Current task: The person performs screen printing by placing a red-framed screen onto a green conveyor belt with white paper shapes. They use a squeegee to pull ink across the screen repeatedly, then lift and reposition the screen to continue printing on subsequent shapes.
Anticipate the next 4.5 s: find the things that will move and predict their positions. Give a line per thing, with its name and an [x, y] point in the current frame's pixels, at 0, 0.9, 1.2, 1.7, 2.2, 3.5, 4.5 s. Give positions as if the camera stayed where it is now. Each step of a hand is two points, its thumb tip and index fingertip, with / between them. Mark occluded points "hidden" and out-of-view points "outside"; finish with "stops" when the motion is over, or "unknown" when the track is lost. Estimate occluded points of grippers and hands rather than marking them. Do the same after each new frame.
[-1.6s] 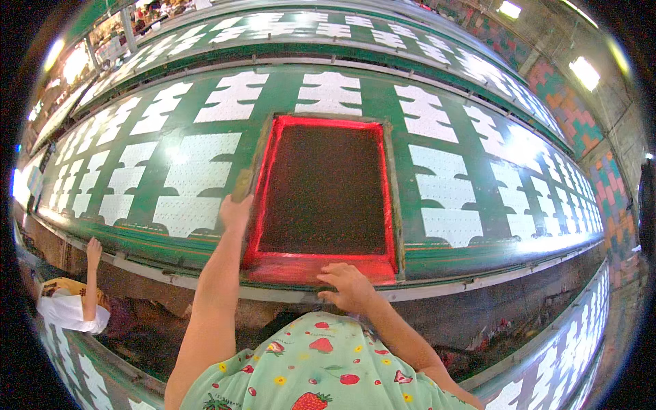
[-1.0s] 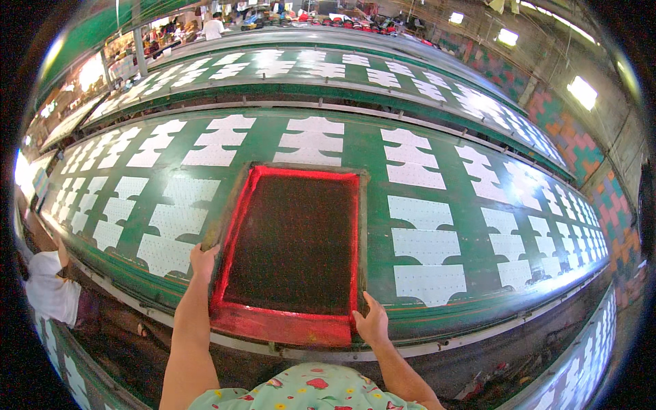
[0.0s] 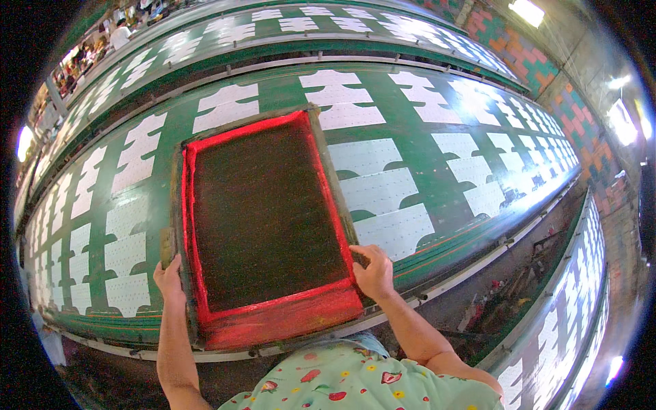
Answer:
red-edged printing screen: [264, 220] [382, 197] [384, 198] [375, 198] stops
red ink-stained squeegee: [285, 321] [400, 283] [403, 283] [407, 275] [409, 270] [400, 248] [356, 132]
left hand: [177, 255]/[174, 253] [296, 236]/[286, 236] [297, 236]/[286, 236] [308, 232]/[294, 236] [311, 224]/[295, 224] [303, 235]/[292, 232] [293, 245]/[291, 244]
right hand: [357, 263]/[353, 247] [448, 235]/[447, 219] [449, 237]/[450, 221] [426, 281]/[412, 271] [423, 277]/[406, 269] [407, 253]/[392, 241] [358, 132]/[349, 128]

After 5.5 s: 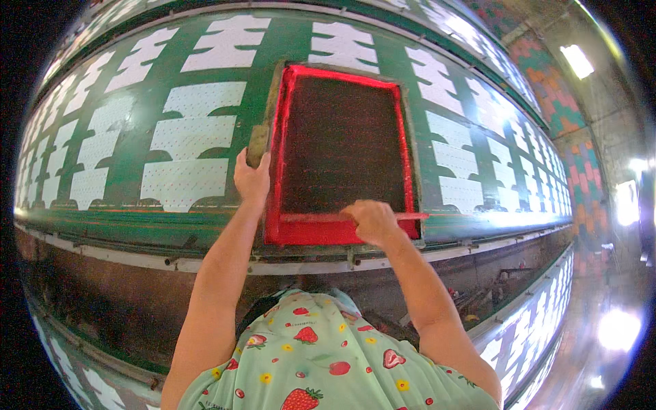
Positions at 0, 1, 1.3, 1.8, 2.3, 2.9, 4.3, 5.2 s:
red-edged printing screen: [341, 149] [337, 153] [340, 155] [340, 156] [378, 147] [437, 163] [443, 168] [443, 168]
red ink-stained squeegee: [354, 217] [349, 239] [342, 244] [344, 249] [388, 235] [454, 236] [464, 227] [464, 185]
left hand: [266, 154]/[244, 147] [250, 158]/[236, 156] [253, 159]/[239, 157] [254, 164]/[240, 162] [279, 146]/[271, 144] [401, 170]/[387, 166] [422, 168]/[402, 166] [415, 168]/[401, 162]
right hand: [358, 222]/[345, 212] [419, 227]/[424, 213] [405, 218]/[412, 200] [412, 214]/[414, 197] [441, 203]/[440, 190] [483, 211]/[483, 202] [471, 229]/[463, 222] [466, 189]/[461, 178]

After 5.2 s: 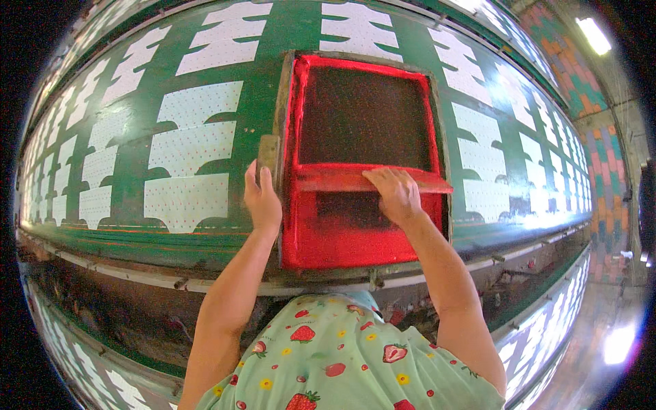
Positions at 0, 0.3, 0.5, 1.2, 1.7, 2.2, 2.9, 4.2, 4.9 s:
red-edged printing screen: [366, 152] [366, 152] [366, 152] [366, 152] [366, 152] [366, 152] [362, 160] [415, 156] [474, 170]
red ink-stained squeegee: [374, 182] [373, 108] [370, 82] [372, 77] [377, 166] [379, 249] [366, 260] [430, 255] [483, 248]
left hand: [263, 168]/[256, 160] [254, 175]/[253, 167] [252, 179]/[254, 171] [250, 178]/[253, 175] [257, 167]/[259, 166] [279, 162]/[256, 157] [265, 166]/[249, 166] [327, 159]/[314, 153] [427, 177]/[417, 172]
right hand: [382, 188]/[367, 172] [375, 113]/[362, 102] [372, 85]/[360, 76] [370, 78]/[363, 71] [379, 168]/[367, 160] [377, 259]/[368, 243] [436, 241]/[443, 225] [481, 220]/[482, 207] [511, 223]/[513, 212]

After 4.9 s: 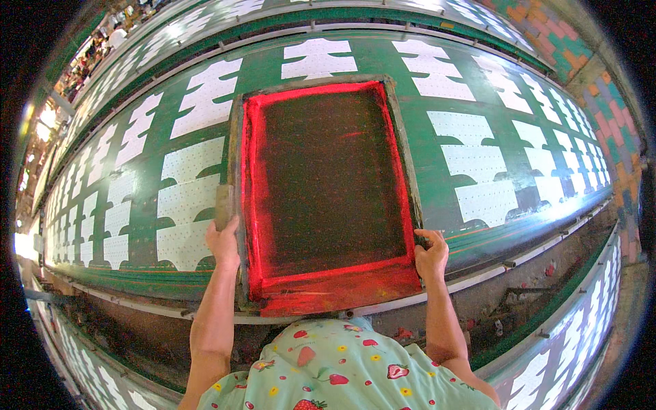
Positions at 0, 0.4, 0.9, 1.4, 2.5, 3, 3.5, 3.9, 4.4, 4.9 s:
red ink-stained squeegee: [340, 293] [360, 298] [245, 344] [250, 332] [285, 106] [295, 97] [274, 158] [232, 311] outside outside
left hand: [235, 217]/[230, 214] [243, 217]/[235, 212] [257, 211]/[244, 215] [245, 205]/[240, 202] [229, 223]/[232, 216] [225, 224]/[230, 218] [229, 214]/[235, 214] [235, 206]/[235, 204] [230, 204]/[222, 199] outside
right hand: [419, 249]/[418, 232] [419, 249]/[422, 234] [370, 286]/[354, 275] [367, 288]/[353, 278] [333, 127]/[321, 121] [327, 105]/[317, 101] [333, 159]/[328, 155] [352, 256]/[336, 246] [337, 305]/[339, 283] [447, 253]/[443, 245]

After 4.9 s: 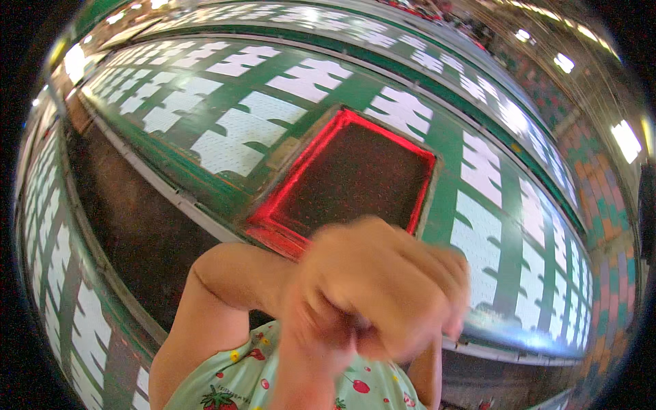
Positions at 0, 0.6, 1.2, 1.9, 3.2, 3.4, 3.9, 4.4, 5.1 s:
red-edged printing screen: [354, 187] [354, 187] [355, 199] [386, 204] [468, 260] stops
red ink-stained squeegee: [299, 249] [299, 249] [322, 244] [365, 270] [495, 321] [505, 313] [505, 313] [509, 293] [512, 207]
left hand: [321, 396]/[354, 334] [429, 245]/[423, 207] [284, 172]/[272, 157] [298, 161]/[293, 157] [421, 238]/[411, 231] [421, 237]/[410, 231] [430, 233]/[414, 222] [428, 232]/[414, 221] [418, 237]/[408, 228]
right hand: [417, 289]/[417, 281] [420, 294]/[430, 279] [397, 281]/[412, 262] [432, 274]/[433, 261] [471, 341]/[472, 331] [474, 334]/[472, 323] [473, 328]/[466, 318] [472, 312]/[470, 297] [485, 211]/[480, 201]

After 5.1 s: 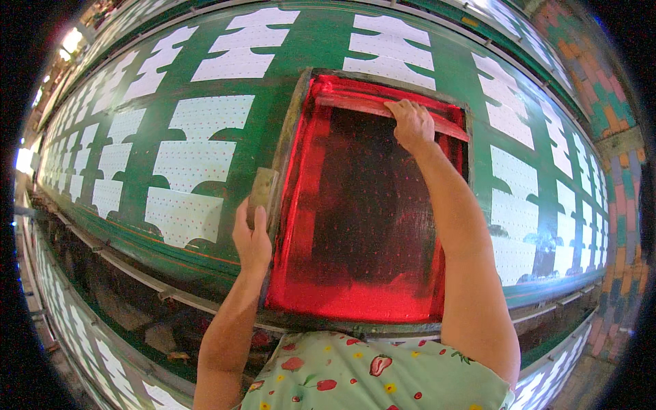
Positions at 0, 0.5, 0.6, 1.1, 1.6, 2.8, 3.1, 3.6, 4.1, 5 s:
red-edged printing screen: [371, 195] [371, 195] [371, 195] [371, 195] [371, 195] [376, 199] [378, 201] [416, 203] [496, 221] [499, 223]
red ink-stained squeegee: [395, 114] [397, 93] [397, 94] [386, 196] [374, 296] [357, 307] [358, 313] [400, 319] [487, 310] [504, 310]
left hand: [258, 208]/[252, 196] [254, 210]/[250, 201] [254, 208]/[250, 200] [259, 201]/[249, 189] [273, 191]/[254, 178] [259, 192]/[244, 189] [258, 197]/[244, 195] [279, 190]/[268, 183] [425, 218]/[409, 209] [460, 230]/[443, 224]
right hand: [400, 117]/[388, 104] [404, 95]/[394, 88] [405, 97]/[396, 92] [400, 199]/[386, 187] [377, 303]/[369, 289] [438, 282]/[454, 261] [445, 285]/[452, 265] [479, 280]/[482, 266] [526, 278]/[529, 266] [524, 302]/[532, 290]

